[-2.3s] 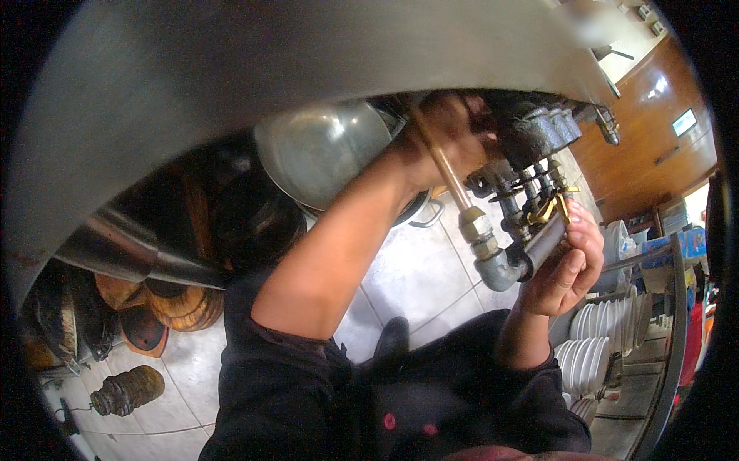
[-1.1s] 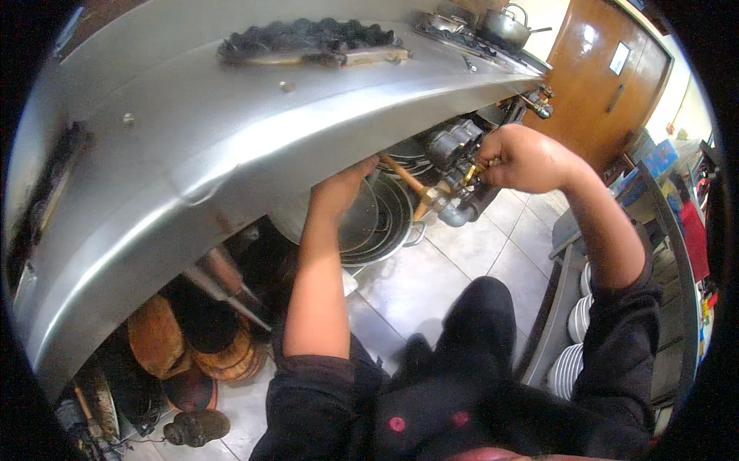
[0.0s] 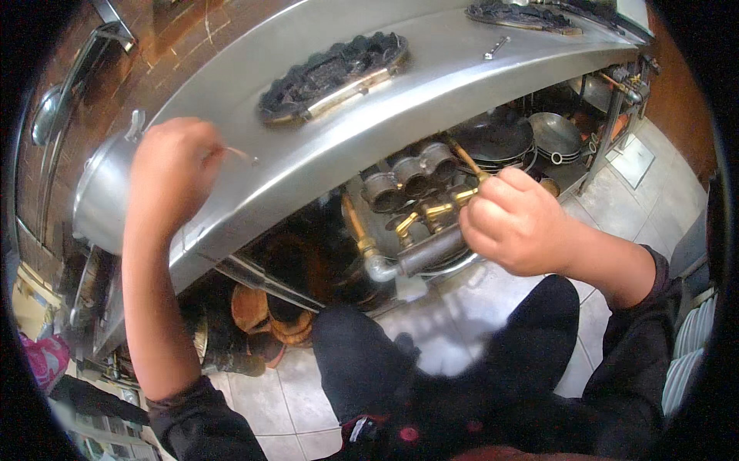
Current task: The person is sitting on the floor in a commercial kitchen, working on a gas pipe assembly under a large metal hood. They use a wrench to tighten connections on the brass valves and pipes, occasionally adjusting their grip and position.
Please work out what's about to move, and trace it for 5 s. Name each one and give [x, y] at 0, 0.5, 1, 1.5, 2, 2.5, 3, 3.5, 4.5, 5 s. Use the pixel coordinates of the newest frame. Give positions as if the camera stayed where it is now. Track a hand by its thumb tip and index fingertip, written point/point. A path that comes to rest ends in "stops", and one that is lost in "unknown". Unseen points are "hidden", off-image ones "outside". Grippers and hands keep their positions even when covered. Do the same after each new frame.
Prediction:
gas manifold pipe with brass valves: [433, 248] [429, 236] [434, 237] [439, 233] [455, 221] [434, 208] [425, 197] [425, 198] [417, 205] [418, 207]
thin copper wire: [234, 152] [258, 168] stops
left hand: [212, 157]/[209, 148] [226, 165]/[215, 138] [399, 279]/[387, 247] [399, 280]/[394, 248] [441, 260]/[441, 226] [430, 228]/[428, 204] [422, 221]/[420, 200] [423, 219]/[423, 199] [414, 227]/[411, 201] [414, 225]/[413, 202]
right hand: [488, 244]/[485, 228] [496, 223]/[481, 201] [489, 201]/[503, 141] [366, 91]/[376, 83] [535, 87]/[534, 70] [431, 205]/[433, 193] [428, 200]/[427, 192] [412, 192]/[413, 184] [422, 185]/[403, 201] [416, 186]/[409, 194]

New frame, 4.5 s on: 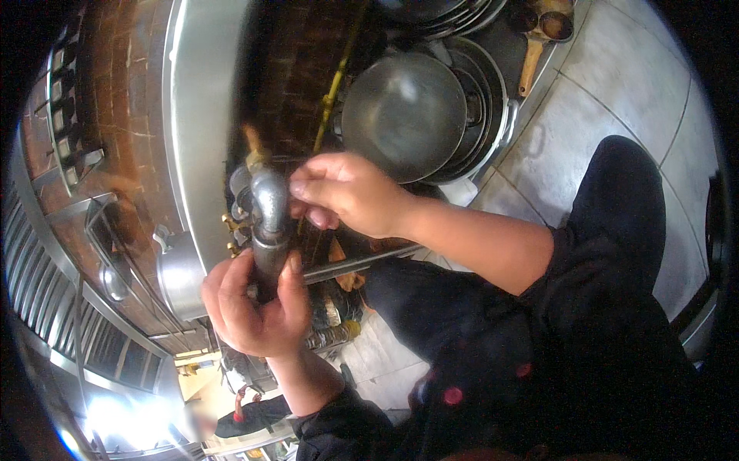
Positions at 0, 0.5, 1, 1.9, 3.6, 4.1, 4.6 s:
gas manifold pipe with brass valves: [269, 236] [272, 236] [275, 235] [272, 233] [273, 231] [325, 202] [314, 196]
left hand: [284, 253]/[247, 254] [283, 251]/[248, 254] [284, 254]/[249, 255] [282, 253]/[250, 255] [285, 251]/[248, 251] [314, 250]/[266, 249] [297, 267]/[258, 258]
right hand: [292, 179]/[295, 201] [295, 179]/[296, 190] [296, 167]/[294, 182] [293, 175]/[297, 201] [293, 173]/[300, 194] [327, 149]/[294, 168] [316, 157]/[288, 182]

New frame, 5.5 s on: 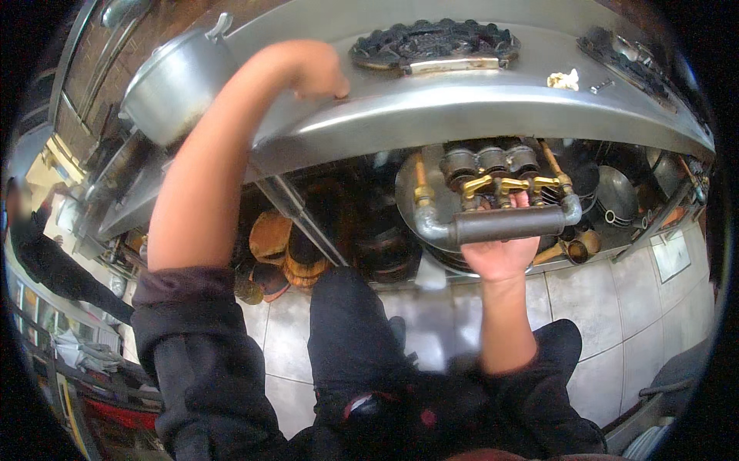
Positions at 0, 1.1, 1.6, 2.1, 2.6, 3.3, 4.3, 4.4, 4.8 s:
gas manifold pipe with brass valves: [506, 222] [477, 217] [481, 212] [497, 210] [485, 208] [482, 213] [481, 217] [475, 218] [469, 216]
left hand: [340, 88]/[315, 90] [496, 192]/[498, 187] [491, 185]/[501, 183] [491, 184]/[500, 181] [483, 181]/[500, 175] [487, 187]/[500, 183] [484, 188]/[499, 186] [486, 195]/[499, 190] [490, 211]/[492, 193]
right hand: [524, 195]/[508, 182] [481, 258]/[482, 220] [501, 229]/[474, 197] [517, 227]/[489, 193] [503, 227]/[481, 194] [499, 232]/[479, 199] [495, 238]/[485, 207] [492, 242]/[482, 211] [483, 249]/[467, 221]

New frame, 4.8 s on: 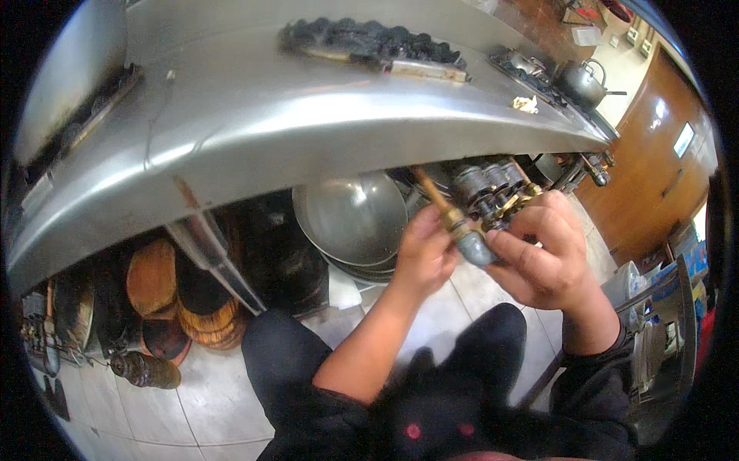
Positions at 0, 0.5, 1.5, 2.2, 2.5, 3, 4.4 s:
gas manifold pipe with brass valves: [491, 236] [491, 243] [502, 245] [514, 242] [505, 245] [506, 235] [496, 246]
silver wrench: hidden hidden [535, 114] [539, 87] [609, 79] [535, 227] [503, 262]
left hand: [456, 224]/[455, 206] [437, 228]/[444, 208] [434, 221]/[435, 209] [447, 219]/[447, 202] [429, 212]/[434, 201] [441, 211]/[439, 196] [421, 215]/[437, 200]
right hand: [495, 263]/[497, 242] [521, 232]/[530, 196] [547, 115]/[537, 108] [558, 99]/[556, 93] [609, 97]/[603, 89] [538, 228]/[533, 233] [499, 267]/[497, 269]

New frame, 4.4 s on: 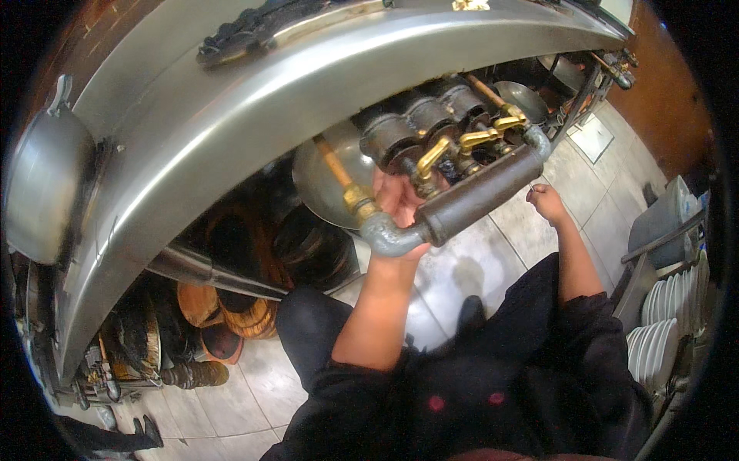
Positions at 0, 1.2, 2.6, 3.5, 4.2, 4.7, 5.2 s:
gas manifold pipe with brass valves: [476, 194] [476, 165] stops
silver wrench: [536, 192] [510, 189] [459, 104] [507, 128] [514, 197] [512, 138] [511, 159]
left hand: [379, 175]/[394, 154] [371, 183]/[387, 174] [288, 247]/[285, 244] [303, 246]/[293, 237] [334, 212]/[336, 201] [314, 240]/[312, 240] [312, 244]/[306, 242]
right hand: [532, 199]/[530, 201] [510, 167]/[498, 172] [465, 98]/[451, 98] [497, 134]/[486, 139] [507, 174]/[514, 170] [501, 138]/[491, 136] [510, 147]/[494, 151]

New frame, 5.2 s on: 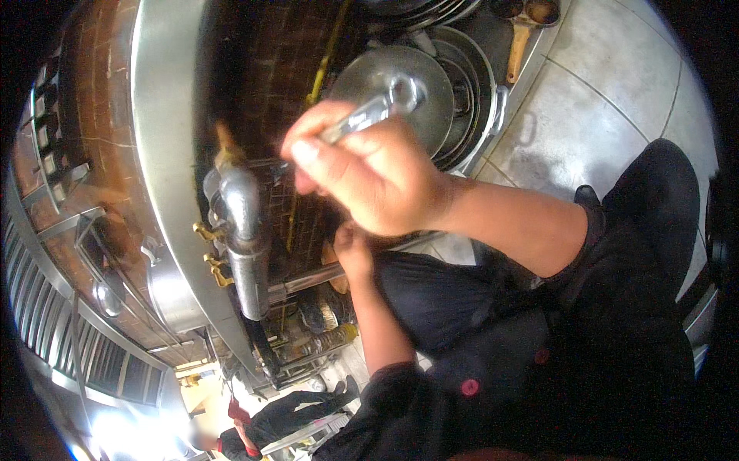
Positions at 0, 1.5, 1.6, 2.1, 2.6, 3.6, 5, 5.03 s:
silver wrench: [356, 119] hidden [340, 186] [274, 204] hidden hidden [331, 251] [317, 238]
left hand: [361, 220]/[360, 217] [364, 186]/[348, 172] [346, 188]/[342, 179] [258, 208]/[271, 200] [233, 217]/[242, 207] [235, 221]/[237, 216] [291, 249]/[287, 239] [287, 239]/[284, 230]
right hand: [302, 147]/[302, 160] [372, 189]/[360, 180] [380, 186]/[365, 180] [391, 137]/[377, 101] [526, 100]/[534, 83] [546, 110]/[551, 101] [538, 119]/[548, 109] [540, 118]/[549, 109]

